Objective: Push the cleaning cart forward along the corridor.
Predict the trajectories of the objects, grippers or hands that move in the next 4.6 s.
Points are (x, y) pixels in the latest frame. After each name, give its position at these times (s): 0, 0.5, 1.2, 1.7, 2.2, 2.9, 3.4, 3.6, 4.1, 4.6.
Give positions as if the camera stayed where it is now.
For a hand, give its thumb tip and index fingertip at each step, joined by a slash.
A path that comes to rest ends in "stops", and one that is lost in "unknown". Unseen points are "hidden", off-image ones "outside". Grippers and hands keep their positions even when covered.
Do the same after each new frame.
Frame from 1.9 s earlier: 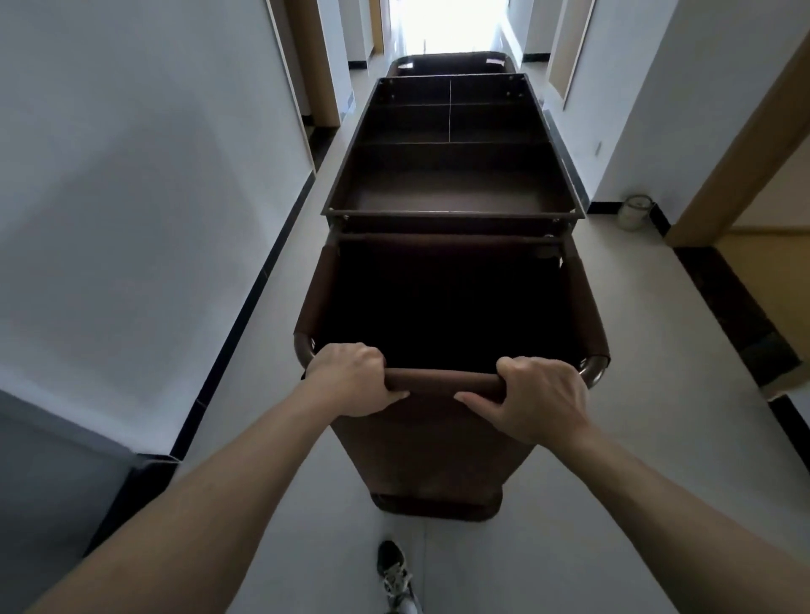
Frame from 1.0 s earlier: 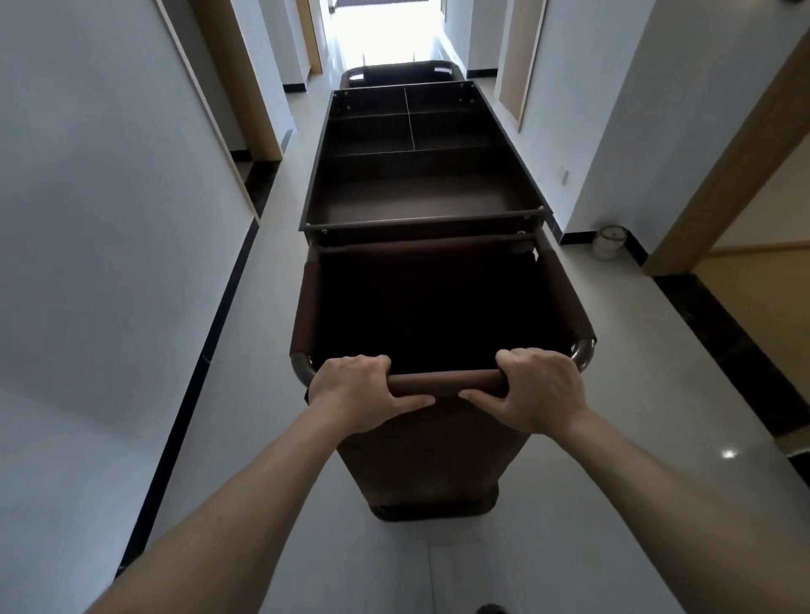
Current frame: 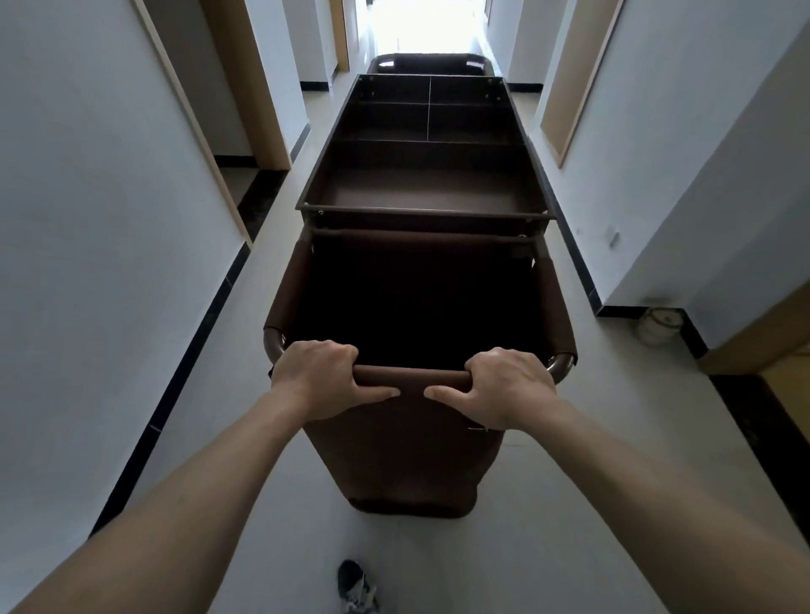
brown cleaning cart: (425, 225) (424, 133) (424, 70) (433, 41) (431, 22) (429, 0) outside outside outside outside
left hand: (399, 385)/(344, 379) (412, 249)/(372, 252) (417, 147)/(388, 155) (423, 108)/(397, 113) (424, 78)/(402, 87) (423, 48)/(405, 53) (426, 31)/(412, 40) (428, 26)/(413, 34) (431, 15)/(417, 17) (433, 3)/(421, 7)
right hand: (428, 389)/(473, 388) (433, 249)/(469, 261) (434, 150)/(461, 160) (436, 104)/(456, 118) (436, 77)/(454, 89) (433, 42)/(447, 57) (434, 27)/(448, 40) (435, 24)/(449, 35) (438, 11)/(451, 20) (439, 2)/(451, 8)

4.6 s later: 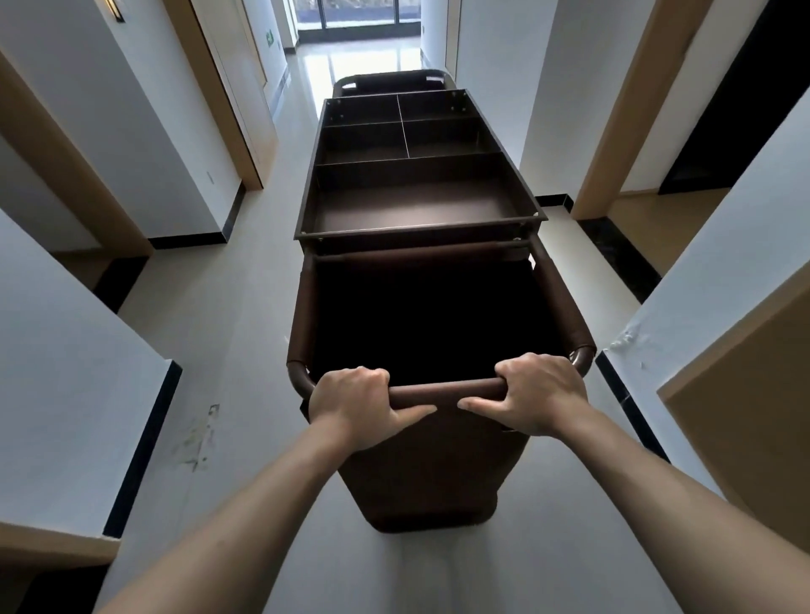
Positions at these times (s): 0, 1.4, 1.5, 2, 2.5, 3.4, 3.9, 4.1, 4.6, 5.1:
brown cleaning cart: (421, 242) (391, 74) (389, 68) (387, 48) (394, 30) (394, 6) outside outside outside outside
left hand: (432, 402)/(379, 403) (395, 144)/(372, 152) (394, 136)/(371, 143) (389, 102)/(370, 112) (388, 77)/(371, 89) (393, 44)/(379, 52) (394, 31)/(381, 37) (395, 29)/(382, 32) (397, 16)/(385, 22) (398, 7)/(388, 15)
right hand: (461, 398)/(511, 394) (409, 141)/(436, 151) (407, 133)/(433, 142) (400, 102)/(422, 113) (398, 79)/(417, 88) (401, 41)/(416, 52) (401, 31)/(415, 37) (402, 26)/(415, 33) (402, 14)/(414, 22) (404, 6)/(415, 14)

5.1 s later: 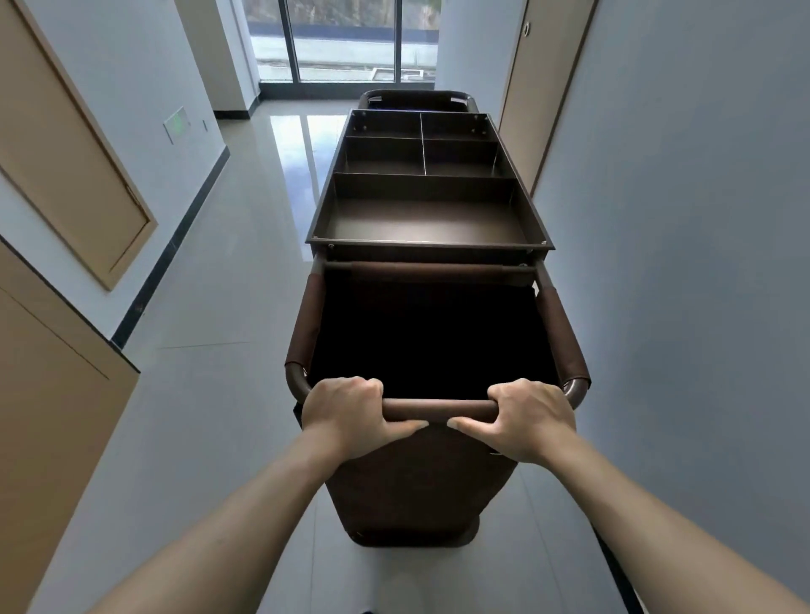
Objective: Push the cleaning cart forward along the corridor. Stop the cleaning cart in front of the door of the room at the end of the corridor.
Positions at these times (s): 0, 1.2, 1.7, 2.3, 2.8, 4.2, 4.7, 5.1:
brown cleaning cart: (429, 258) (427, 109) (422, 83) (414, 64) (421, 49) (424, 26) (424, 22) (427, 19)
left hand: (422, 414)/(370, 415) (416, 185)/(387, 191) (416, 143)/(392, 153) (415, 117)/(395, 126) (413, 97)/(398, 104) (417, 60)/(404, 70) (420, 53)/(407, 64) (421, 54)/(408, 57)
right hand: (454, 416)/(499, 419) (430, 181)/(455, 195) (427, 146)/(448, 157) (424, 114)/(442, 128) (423, 90)/(439, 105) (424, 59)/(437, 70) (427, 55)/(439, 63) (428, 49)/(439, 56)

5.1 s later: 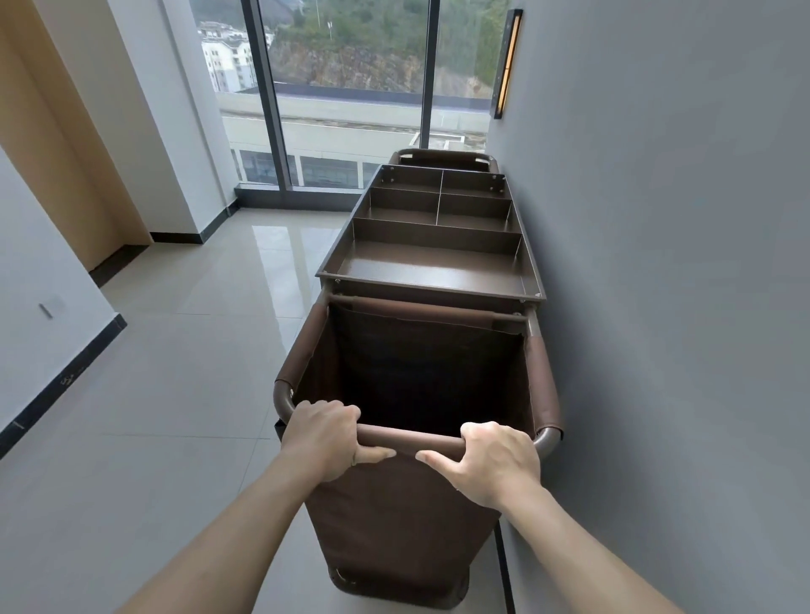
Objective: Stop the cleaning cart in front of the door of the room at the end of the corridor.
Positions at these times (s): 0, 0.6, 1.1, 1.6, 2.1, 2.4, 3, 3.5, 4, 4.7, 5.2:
brown cleaning cart: (430, 299) (433, 246) (426, 218) (424, 199) (423, 176) (419, 172) (423, 178) (428, 196) (440, 205) (455, 227) (464, 241)
left hand: (394, 445)/(349, 433) (418, 360)/(378, 359) (423, 315)/(392, 315) (426, 286)/(399, 288) (429, 249)/(402, 252) (431, 240)/(405, 245) (446, 244)/(421, 252) (459, 267)/(432, 276) (471, 286)/(441, 294) (490, 324)/(454, 331) (497, 351)/(461, 356)
right hand: (421, 448)/(464, 456) (439, 360)/(481, 370) (448, 309)/(479, 321) (450, 278)/(477, 289) (448, 241)/(471, 252) (448, 233)/(471, 239) (461, 241)/(483, 245) (475, 267)/(499, 270) (488, 283)/(512, 288) (508, 323)/(536, 326) (519, 350)/(548, 351)

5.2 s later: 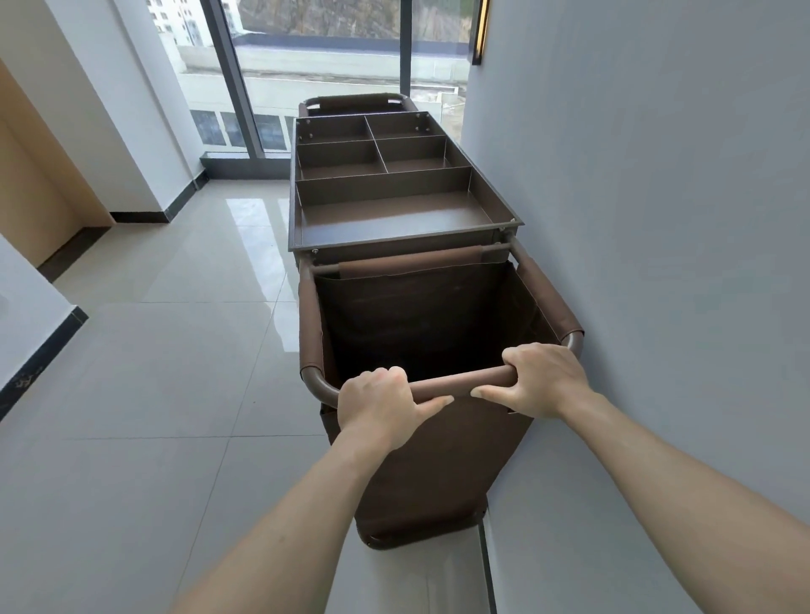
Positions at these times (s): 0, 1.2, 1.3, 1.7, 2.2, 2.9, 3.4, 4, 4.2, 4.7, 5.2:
brown cleaning cart: (406, 249) (426, 348) (428, 362) (432, 438) (432, 577) (438, 579) (429, 419) (427, 310) (426, 288) (421, 247) (425, 226)
left hand: (447, 392)/(405, 396) (461, 574)/(396, 553) (466, 607)/(397, 576) outside outside outside outside (445, 501)/(389, 486) (443, 460)/(390, 451) (437, 396)/(391, 391) (433, 361)/(392, 359)
right hand: (476, 387)/(513, 384) (494, 565)/(568, 561) (499, 590)/(574, 584) outside outside outside outside (473, 500)/(541, 500) (469, 459)/(534, 461) (463, 396)/(517, 398) (457, 361)/(507, 365)

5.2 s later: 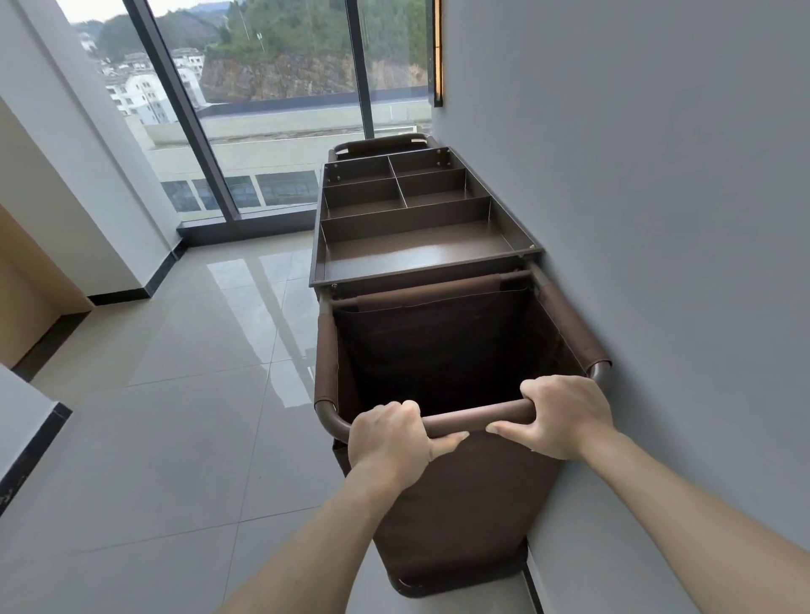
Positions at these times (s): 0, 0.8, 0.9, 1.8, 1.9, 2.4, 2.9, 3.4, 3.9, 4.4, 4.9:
brown cleaning cart: (428, 280) (431, 268) (431, 270) (356, 276) (354, 269) (350, 235) (338, 234) (331, 226) (332, 225) stops
left hand: (463, 429)/(415, 430) (453, 408)/(410, 414) (454, 408)/(410, 414) (309, 360)/(331, 337) (314, 354)/(337, 331) (299, 287)/(316, 254) (317, 274)/(331, 256) (312, 251)/(326, 242) (322, 255)/(320, 240) (328, 257)/(323, 241) (329, 253)/(323, 239)
right hand: (489, 423)/(544, 418) (484, 406)/(535, 403) (484, 404)/(534, 401) (307, 376)/(330, 366) (317, 367)/(345, 347) (315, 281)/(323, 272) (314, 267)/(329, 269) (310, 266)/(324, 272) (325, 269)/(327, 270) (330, 274)/(323, 271) (329, 274)/(324, 272)

